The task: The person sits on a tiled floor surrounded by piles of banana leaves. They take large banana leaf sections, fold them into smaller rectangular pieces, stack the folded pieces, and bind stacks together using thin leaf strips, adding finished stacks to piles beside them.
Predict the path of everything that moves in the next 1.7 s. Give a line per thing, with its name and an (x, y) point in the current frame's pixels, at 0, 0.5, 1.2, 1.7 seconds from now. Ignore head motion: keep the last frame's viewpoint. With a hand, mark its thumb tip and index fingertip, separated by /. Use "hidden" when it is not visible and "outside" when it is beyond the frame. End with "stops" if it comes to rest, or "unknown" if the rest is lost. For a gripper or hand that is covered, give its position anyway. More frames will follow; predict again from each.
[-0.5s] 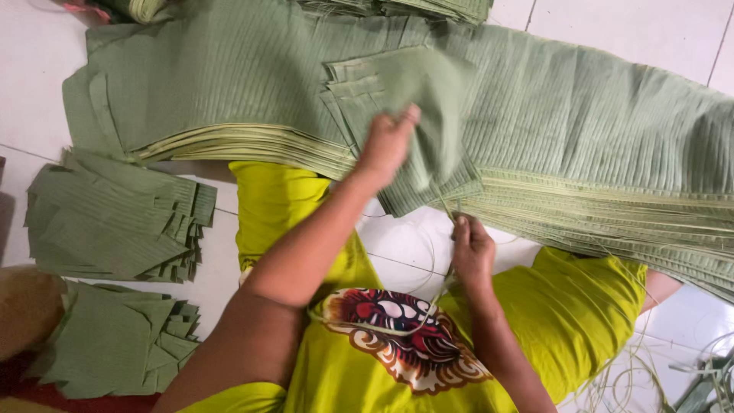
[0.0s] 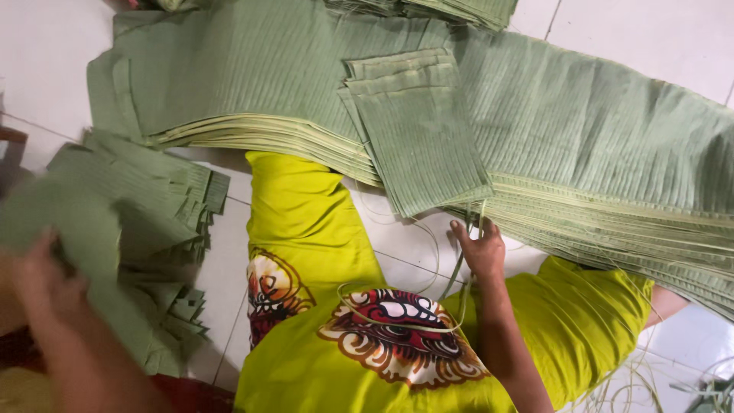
trimmed banana leaf piece: (69, 235) (103, 323) stops
stack of rectangular banana leaf pieces: (419, 135) (419, 135) (449, 137) (439, 139)
bunch of thin leaf strips: (466, 252) (449, 262) (575, 369) outside
single rectangular banana leaf sheet: hidden hidden (522, 219) (583, 281)
left hand: (45, 225)/(24, 223) (255, 159)/(230, 131) (415, 153)/(420, 130) (512, 285)/(551, 227)
right hand: (453, 225)/(477, 219) (419, 238)/(446, 225) (607, 346)/(595, 354) (650, 389)/(619, 393)

